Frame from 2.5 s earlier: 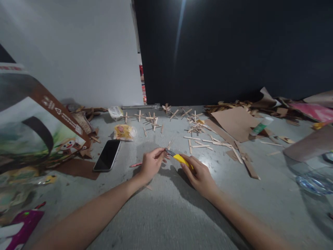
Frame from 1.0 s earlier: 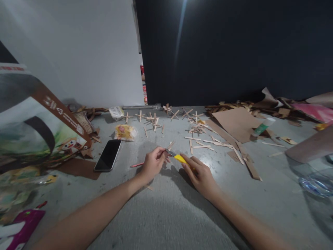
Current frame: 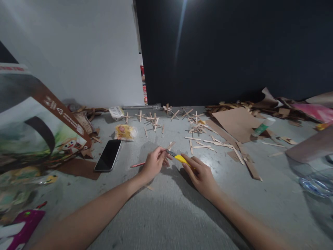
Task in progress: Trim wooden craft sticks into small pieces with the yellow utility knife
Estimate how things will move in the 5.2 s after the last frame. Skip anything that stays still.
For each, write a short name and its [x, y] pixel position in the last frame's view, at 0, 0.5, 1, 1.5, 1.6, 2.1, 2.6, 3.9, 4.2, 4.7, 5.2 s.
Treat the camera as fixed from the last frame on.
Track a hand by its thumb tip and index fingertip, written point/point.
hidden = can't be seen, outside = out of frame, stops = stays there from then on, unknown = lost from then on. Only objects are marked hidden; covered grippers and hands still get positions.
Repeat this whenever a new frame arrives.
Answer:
left hand: [169, 150]/[168, 156] [169, 150]/[168, 160] [169, 151]/[169, 158] [169, 153]/[169, 163] stops

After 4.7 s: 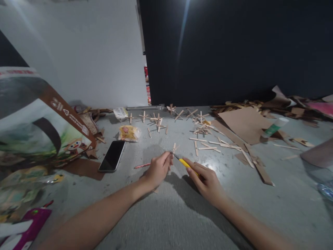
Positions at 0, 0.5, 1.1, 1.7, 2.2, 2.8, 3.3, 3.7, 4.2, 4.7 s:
left hand: [171, 155]/[172, 163] [171, 156]/[172, 163] [171, 156]/[172, 163] [171, 156]/[173, 163] [171, 156]/[172, 162] [171, 157]/[172, 164] [170, 157]/[172, 164] [171, 158]/[171, 165] [171, 156]/[172, 165] [168, 148]/[171, 155]
right hand: [188, 169]/[180, 161] [188, 169]/[181, 161] [189, 169]/[181, 161] [188, 169]/[181, 160] [188, 169]/[181, 160] [188, 169]/[181, 160] [188, 169]/[181, 159] [188, 169]/[182, 158] [189, 168]/[183, 158] [194, 165]/[188, 160]

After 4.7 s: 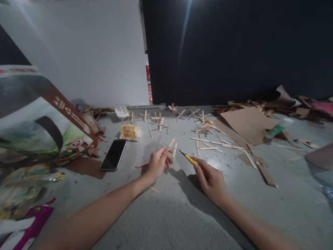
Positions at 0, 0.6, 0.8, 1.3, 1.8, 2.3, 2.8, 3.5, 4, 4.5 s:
yellow utility knife: [191, 160] [188, 160] [187, 160] [185, 161] [185, 163] [185, 162] [184, 164] [186, 162] [190, 158] [188, 160]
left hand: [170, 147]/[173, 154] [175, 154]/[176, 154] [176, 155]/[175, 152] [176, 157]/[175, 151] [174, 160]/[173, 151] [176, 156]/[176, 153] [177, 160]/[176, 154] [178, 159]/[178, 151] [174, 152]/[173, 154] [170, 147]/[169, 154]
right hand: [195, 165]/[189, 160] [196, 166]/[187, 159] [195, 165]/[187, 160] [192, 170]/[184, 158] [193, 173]/[183, 159] [192, 169]/[183, 159] [190, 166]/[182, 160] [191, 165]/[184, 159] [194, 161]/[187, 162] [192, 164]/[186, 165]

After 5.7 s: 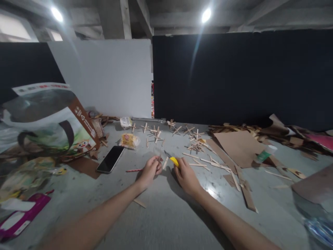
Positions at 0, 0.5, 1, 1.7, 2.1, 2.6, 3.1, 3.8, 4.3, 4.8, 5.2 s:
yellow utility knife: [174, 161] [174, 162] [169, 165] [171, 164] [171, 164] stops
left hand: [161, 161]/[161, 162] [163, 160]/[160, 155] [164, 159]/[162, 155] [165, 162]/[164, 152] [166, 162]/[164, 152] [160, 159]/[163, 155] [163, 160]/[163, 157] stops
right hand: [177, 166]/[173, 163] [174, 167]/[170, 157] [172, 170]/[166, 159] [173, 168]/[168, 159] [173, 168]/[168, 159] [172, 168]/[167, 160] stops

